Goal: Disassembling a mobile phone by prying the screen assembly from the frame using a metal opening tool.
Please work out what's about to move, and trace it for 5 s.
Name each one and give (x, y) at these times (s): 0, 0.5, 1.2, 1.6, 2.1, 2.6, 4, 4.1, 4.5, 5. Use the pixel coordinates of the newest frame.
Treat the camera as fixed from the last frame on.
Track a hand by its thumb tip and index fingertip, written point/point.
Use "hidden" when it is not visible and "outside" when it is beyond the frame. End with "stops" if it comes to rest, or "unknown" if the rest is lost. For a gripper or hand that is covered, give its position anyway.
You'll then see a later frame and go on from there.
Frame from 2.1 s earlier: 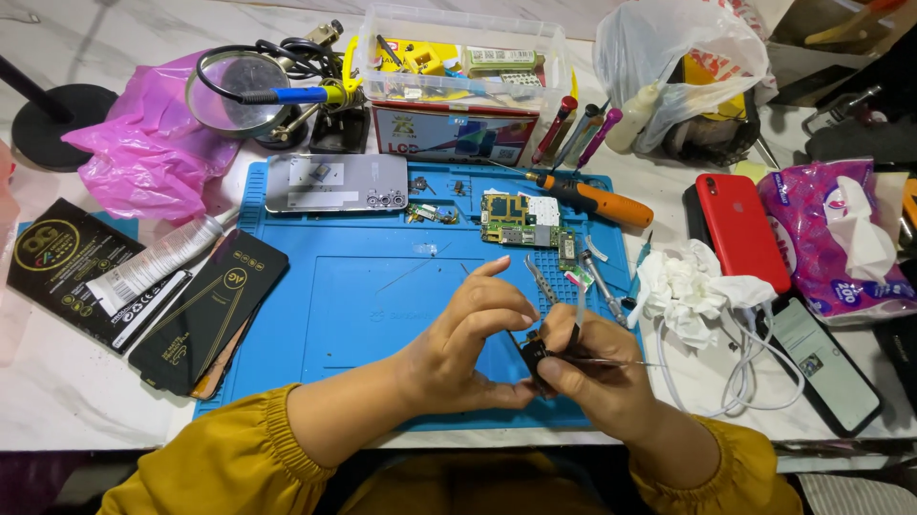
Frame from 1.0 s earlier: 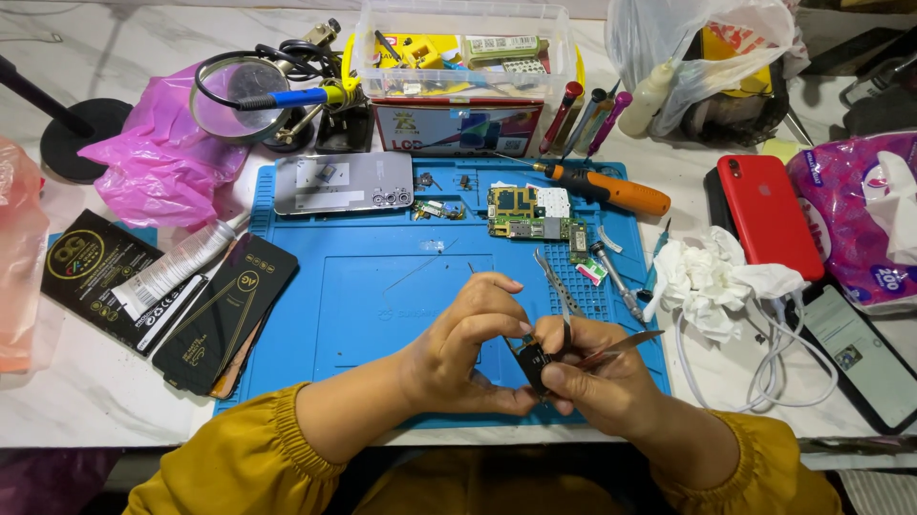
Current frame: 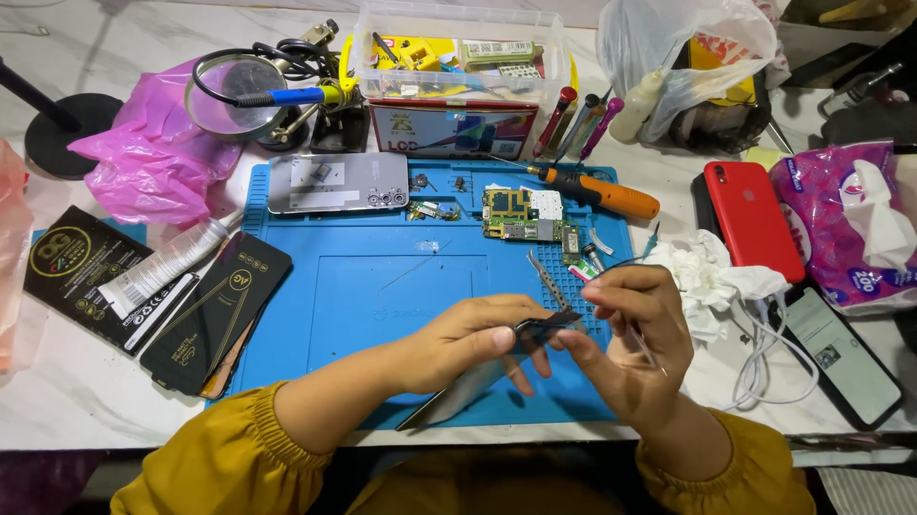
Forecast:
black phone screen assembly with flex cable: (480, 375) (479, 384) (483, 362) (482, 361) (479, 365) (478, 371) (507, 364) (506, 364) (511, 313) (518, 310)
flat metal opening tool: (640, 340) (629, 376) (683, 351) (634, 337) (644, 315) (641, 318) (635, 329) (636, 329) (699, 359) (715, 377)
left hand: (516, 335)/(565, 336) (521, 340)/(552, 365) (511, 301)/(566, 336) (510, 288)/(563, 337) (514, 281)/(571, 346) (522, 297)/(565, 363) (504, 359)/(546, 396) (502, 368)/(545, 396) (479, 316)/(551, 320) (491, 309)/(558, 307)
right hand: (561, 332)/(591, 296) (572, 335)/(569, 334) (706, 341)/(640, 288) (581, 328)/(594, 314) (588, 303)/(588, 301) (579, 310)/(576, 307) (582, 348)/(578, 347) (582, 350)/(577, 348) (647, 390)/(644, 384) (720, 493)/(694, 477)

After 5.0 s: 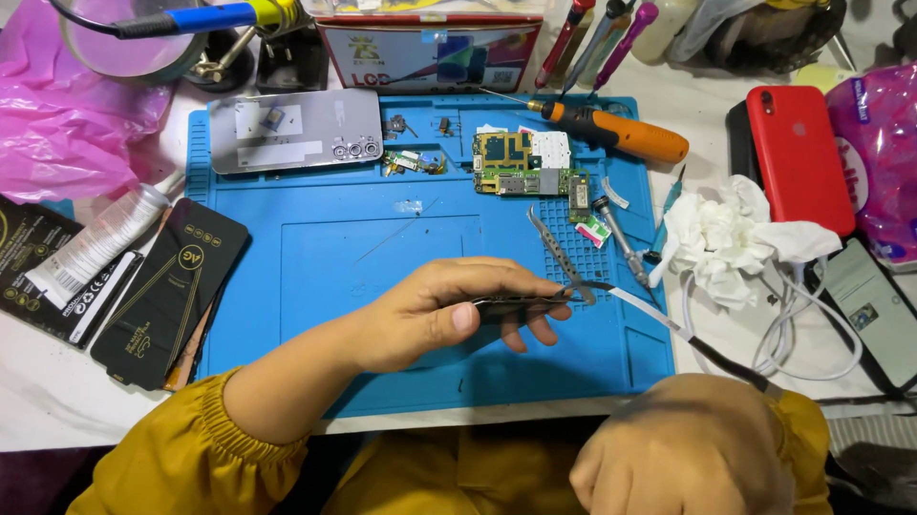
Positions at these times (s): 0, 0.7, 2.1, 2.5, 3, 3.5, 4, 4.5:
black phone screen assembly with flex cable: (509, 306) (513, 307) (527, 379) (534, 390) (516, 402) (512, 394) (507, 393) (510, 402)
flat metal opening tool: (770, 412) (798, 444) (675, 432) (657, 451) (846, 334) (726, 457) (697, 472) (707, 452)
left hand: (471, 316)/(559, 294) (483, 312)/(569, 295) (509, 396)/(584, 356) (509, 411)/(587, 369) (501, 458)/(585, 368) (505, 444)/(579, 357) (504, 444)/(577, 358) (504, 450)/(575, 372)
right hand: outside/(717, 496) (723, 505)/(672, 510) (593, 390)/(562, 377) (575, 393)/(566, 395) (745, 331)/(732, 320) (607, 436)/(640, 424) (585, 424)/(609, 425) (582, 425)/(608, 421)

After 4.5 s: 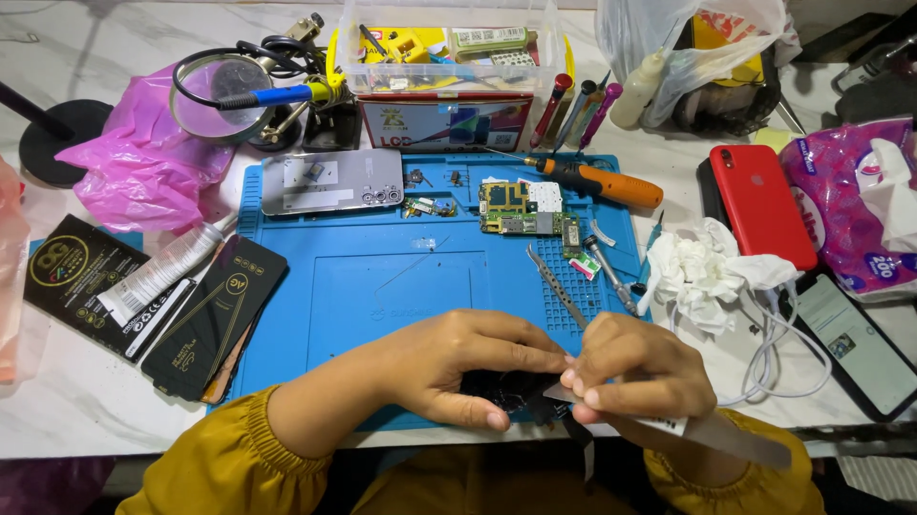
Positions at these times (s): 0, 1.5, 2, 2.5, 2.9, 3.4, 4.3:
flat metal opening tool: (671, 425) (729, 430) (681, 400) (674, 381) (658, 385) (688, 411) (672, 457)
right hand: (570, 412)/(589, 401) (628, 418)/(644, 408) (591, 397)/(604, 388) (588, 384)/(593, 374) (566, 383)/(575, 378) (601, 414)/(605, 399) (573, 429)/(584, 419)

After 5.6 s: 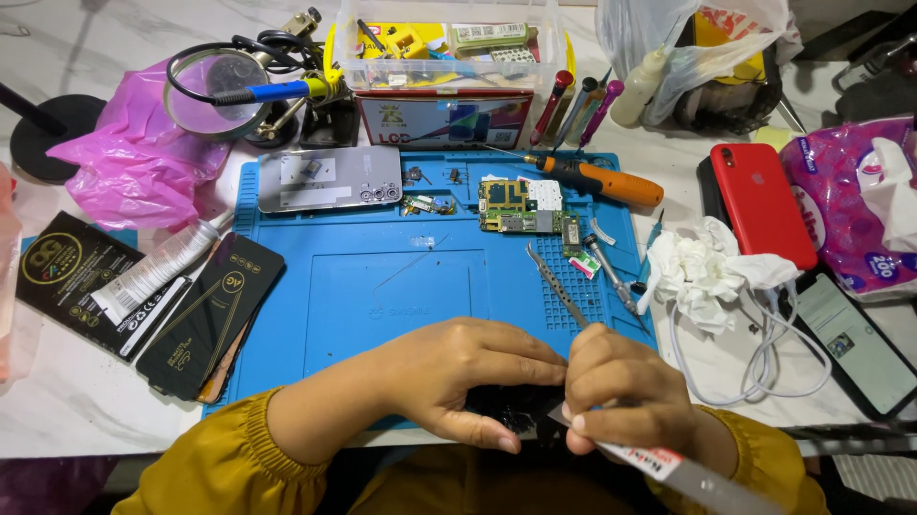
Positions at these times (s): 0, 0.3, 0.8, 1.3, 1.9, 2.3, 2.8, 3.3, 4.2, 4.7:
black phone screen assembly with flex cable: (513, 408) (514, 375) (504, 303) (503, 326) (495, 346) (496, 347) (500, 353) (502, 357) (471, 327) (459, 319)
flat metal opening tool: (662, 466) (728, 384) (632, 282) (615, 307) (614, 341) (618, 343) (620, 349) (623, 354) (608, 377) (589, 373)
left hand: (513, 446)/(564, 383) (517, 419)/(558, 332) (543, 379)/(547, 279) (534, 406)/(539, 287) (536, 416)/(536, 303) (540, 424)/(535, 304) (532, 434)/(536, 313) (531, 444)/(538, 318) (533, 416)/(553, 315) (531, 397)/(547, 308)
right hand: (569, 440)/(575, 426) (633, 371)/(639, 359) (588, 282)/(574, 270) (570, 305)/(573, 324) (554, 332)/(557, 357) (554, 335)/(556, 359) (553, 345)/(554, 366) (556, 350)/(558, 370) (547, 350)/(541, 366) (543, 338)/(544, 353)

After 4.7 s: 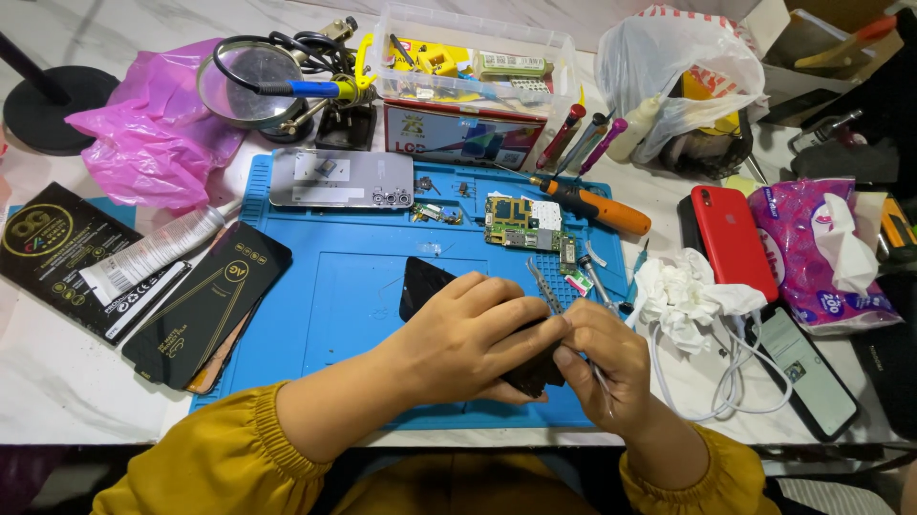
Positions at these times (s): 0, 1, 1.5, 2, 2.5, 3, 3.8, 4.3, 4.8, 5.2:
black phone screen assembly with flex cable: (480, 326) (476, 327) (485, 326) (505, 330) (513, 364) (514, 365) (512, 378) (512, 381) (505, 374) (504, 374)
flat metal opening tool: (602, 383) (595, 382) (596, 355) (605, 342) (613, 381) (608, 372) (615, 380) (613, 383) (609, 375) (610, 361)
left hand: (548, 403)/(565, 321) (551, 401)/(559, 315) (553, 393)/(559, 302) (555, 390)/(552, 291) (544, 427)/(562, 318) (544, 422)/(558, 317) (541, 436)/(565, 336) (537, 447)/(567, 341) (522, 439)/(563, 346) (522, 443)/(564, 340)
right hand: (562, 348)/(557, 364) (560, 339)/(558, 353) (560, 341)/(552, 343) (553, 357)/(552, 357) (544, 379)/(547, 392) (550, 377)/(546, 387) (551, 380)/(547, 392) (552, 384)/(550, 397) (555, 388)/(537, 408) (570, 349)/(546, 384)

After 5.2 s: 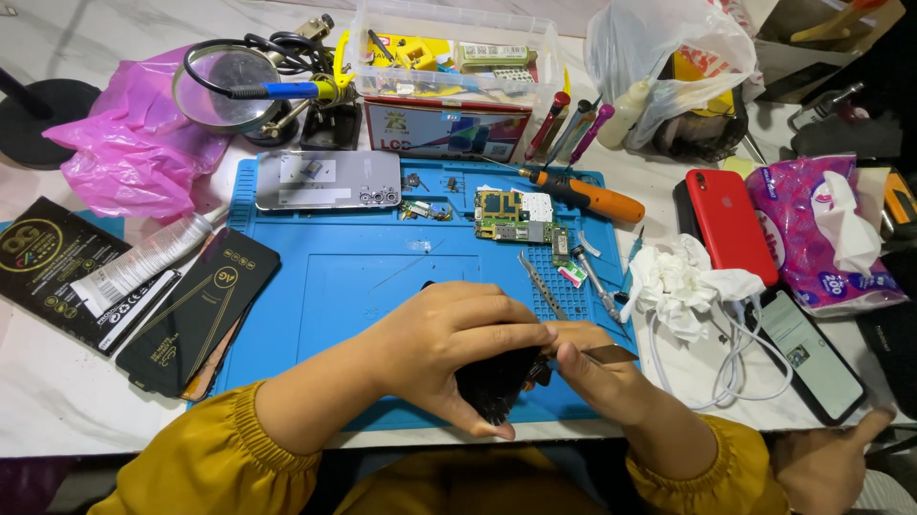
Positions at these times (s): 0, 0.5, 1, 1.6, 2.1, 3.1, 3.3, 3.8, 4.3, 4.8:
black phone screen assembly with flex cable: (493, 372) (486, 356) (471, 330) (459, 322) (454, 328) (444, 320) (440, 320) (442, 322) (390, 305) (385, 311)
flat metal opening tool: (602, 355) (645, 334) (602, 345) (591, 345) (577, 339) (567, 326) (560, 330) hidden hidden hidden
left hand: (511, 442)/(551, 336) (521, 436)/(552, 329) (525, 413)/(550, 315) (517, 405)/(546, 318) (505, 397)/(528, 329) (495, 376)/(537, 310) (483, 381)/(522, 322) (473, 396)/(517, 331) (446, 368)/(461, 287) (52, 214)/outside
right hand: (560, 345)/(539, 380) (612, 302)/(575, 308) (548, 345)/(547, 320) (545, 334)/(549, 326) (542, 327)/(546, 324) (533, 309)/(542, 317) (529, 315)/(539, 320) (545, 304)/(550, 318) (511, 322)/(502, 309) (519, 313)/(511, 305)

